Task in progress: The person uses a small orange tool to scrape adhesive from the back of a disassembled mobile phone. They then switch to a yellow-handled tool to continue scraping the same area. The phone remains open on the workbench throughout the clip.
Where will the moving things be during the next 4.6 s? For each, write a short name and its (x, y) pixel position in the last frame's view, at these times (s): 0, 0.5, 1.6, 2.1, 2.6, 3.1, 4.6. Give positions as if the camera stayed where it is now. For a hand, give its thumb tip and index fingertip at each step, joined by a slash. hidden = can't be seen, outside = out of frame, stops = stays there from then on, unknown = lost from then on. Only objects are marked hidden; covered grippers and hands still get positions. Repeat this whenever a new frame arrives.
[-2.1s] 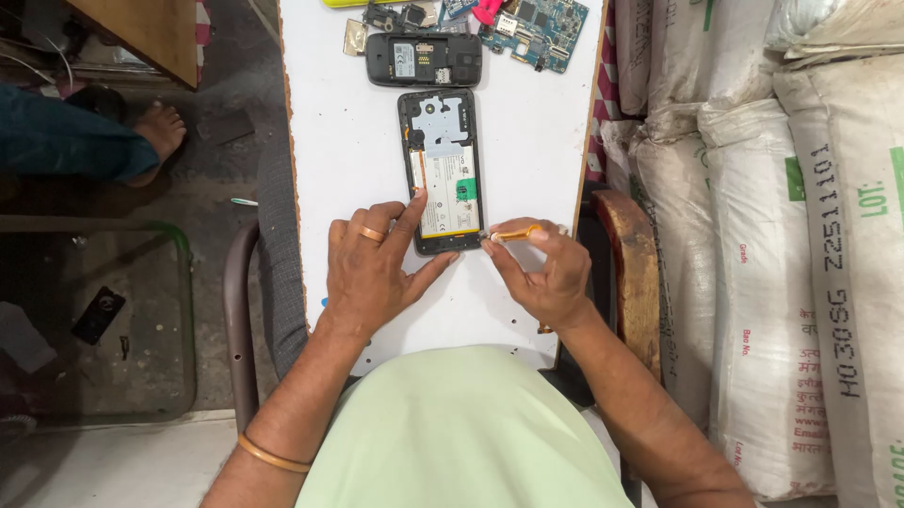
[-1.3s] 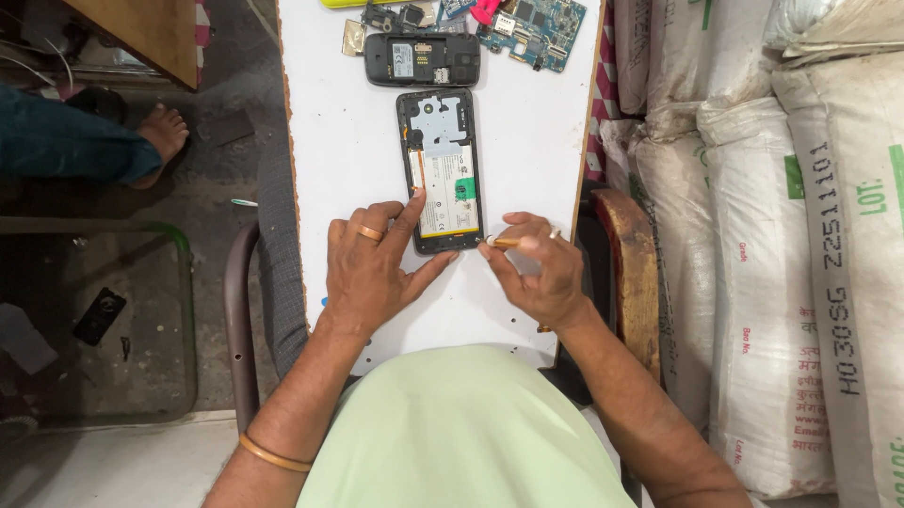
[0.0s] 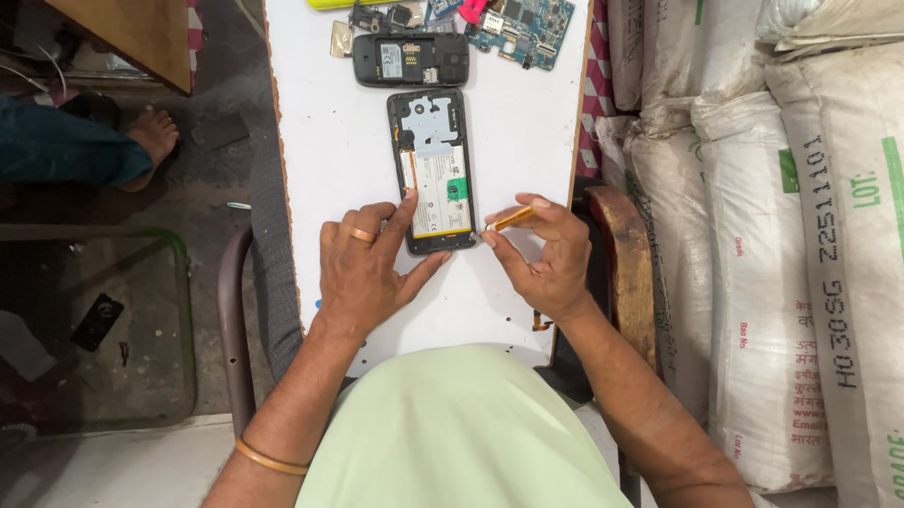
small orange screwdriver: (508, 220) (503, 223) (514, 215) (516, 214) (521, 197) (520, 201) (508, 225)
right hand: (491, 237)/(535, 204) (486, 244)/(525, 208) (494, 232)/(540, 197) (495, 230)/(541, 191) (498, 223)/(544, 165) (498, 224)/(544, 176) (488, 238)/(532, 216)

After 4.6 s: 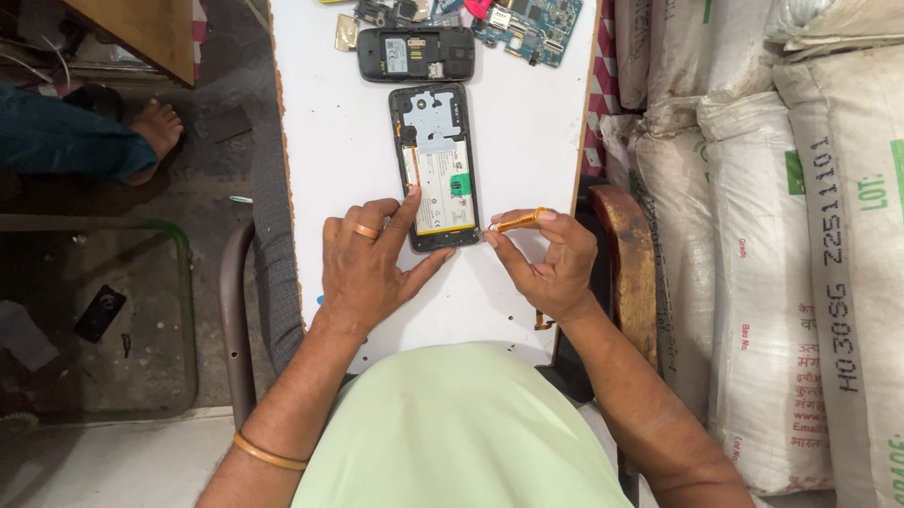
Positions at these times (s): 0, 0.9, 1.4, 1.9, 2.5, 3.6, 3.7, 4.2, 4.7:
small orange screwdriver: (514, 223) (514, 221) (501, 236) (534, 213) (519, 215) (505, 228) (507, 227) (509, 223) (519, 210)
right hand: (493, 235)/(538, 214) (495, 236)/(539, 211) (490, 251)/(521, 231) (510, 230)/(563, 197) (499, 236)/(545, 200) (487, 242)/(524, 212) (485, 244)/(528, 219) (487, 232)/(532, 207) (496, 229)/(546, 191)

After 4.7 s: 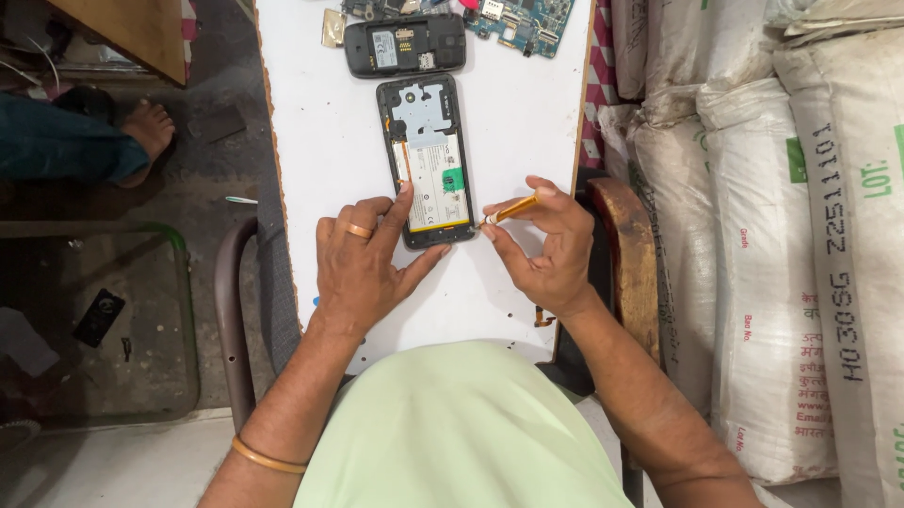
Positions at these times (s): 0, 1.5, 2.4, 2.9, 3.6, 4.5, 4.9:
small orange screwdriver: (511, 210) (501, 225) (516, 209) (510, 212) (515, 186) (531, 191) (517, 197)
left hand: (443, 255)/(404, 190) (443, 258)/(404, 193) (444, 258)/(405, 191) (444, 258)/(407, 191) (445, 258)/(410, 193) (446, 258)/(446, 233) (440, 253)/(441, 233)
right hand: (489, 230)/(537, 191) (477, 234)/(522, 211) (497, 228)/(542, 187) (495, 234)/(535, 195) (493, 223)/(533, 156) (509, 214)/(560, 167) (495, 223)/(549, 170)

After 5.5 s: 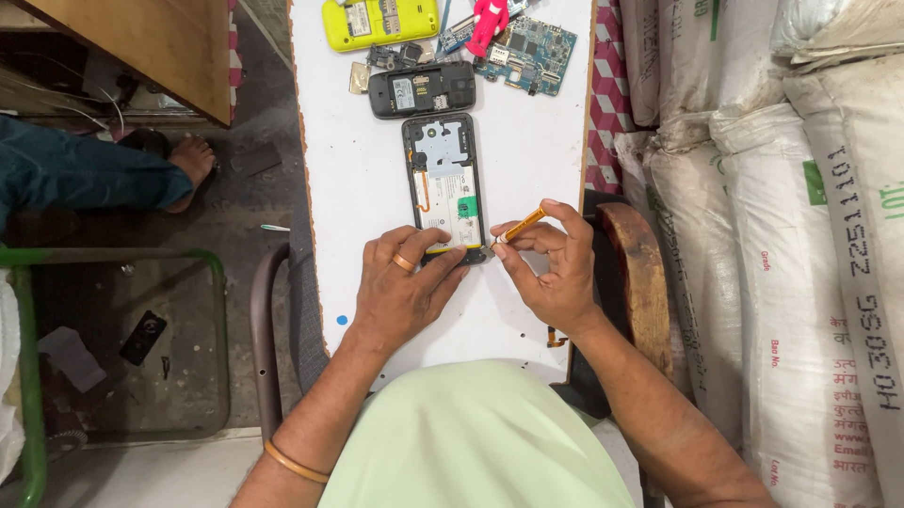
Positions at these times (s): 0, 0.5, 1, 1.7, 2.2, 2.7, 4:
small orange screwdriver: (518, 227) (504, 255) (504, 254) (511, 241) (508, 243) (507, 245) (514, 234)
right hand: (502, 248)/(540, 201) (486, 264)/(523, 253) (484, 262)/(522, 246) (495, 262)/(529, 234) (490, 258)/(528, 228) (483, 257)/(526, 232) (499, 254)/(535, 221)

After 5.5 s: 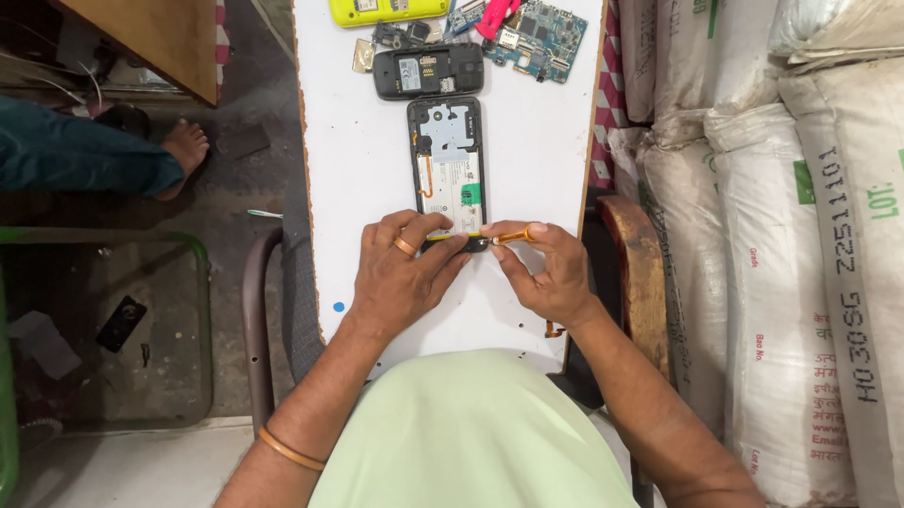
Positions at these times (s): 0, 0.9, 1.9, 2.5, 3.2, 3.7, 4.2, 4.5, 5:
small orange screwdriver: (510, 236) (508, 234) (529, 201) (533, 204) (502, 206) (497, 208) (477, 236) (474, 234) (476, 226)
left hand: (464, 261)/(462, 242) (465, 260)/(461, 239) (465, 260)/(461, 240) (451, 258)/(442, 222) (437, 267)/(425, 231) stops
right hand: (493, 251)/(529, 226) (488, 250)/(527, 217) (505, 226)/(553, 172) (506, 236)/(559, 173) (480, 228)/(530, 177) (475, 233)/(518, 183) (462, 248)/(491, 219) (460, 247)/(486, 223) (461, 243)/(491, 213)

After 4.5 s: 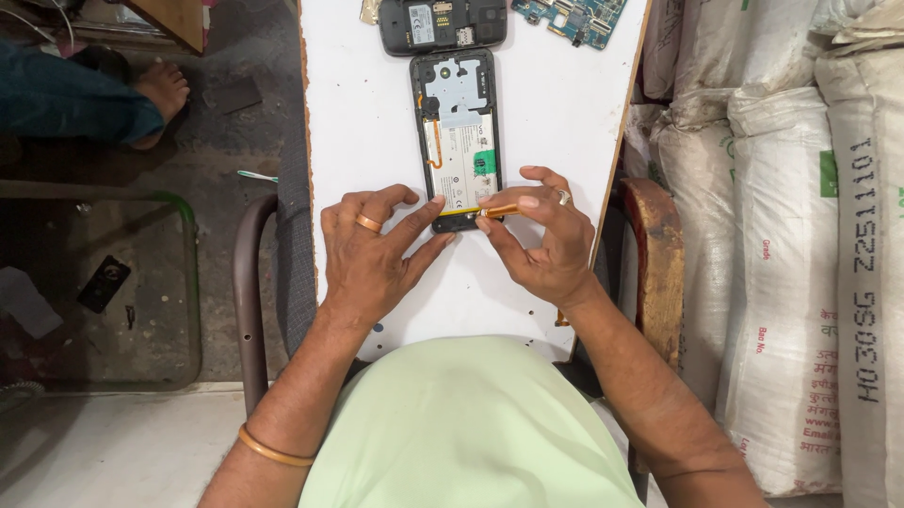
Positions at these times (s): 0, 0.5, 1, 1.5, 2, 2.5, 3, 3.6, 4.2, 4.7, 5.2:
small orange screwdriver: (499, 210) (501, 202) (502, 200) (495, 209) (491, 209) (493, 206) (494, 206) (495, 199) (504, 191) (554, 167) (547, 167)
right hand: (480, 223)/(516, 199) (481, 219)/(522, 188) (482, 219)/(516, 189) (480, 225)/(512, 197) (481, 221)/(506, 194) (476, 222)/(513, 191) (474, 221)/(511, 193) (480, 216)/(513, 178) (488, 212)/(525, 162) (531, 194)/(587, 125) (526, 193)/(581, 126)

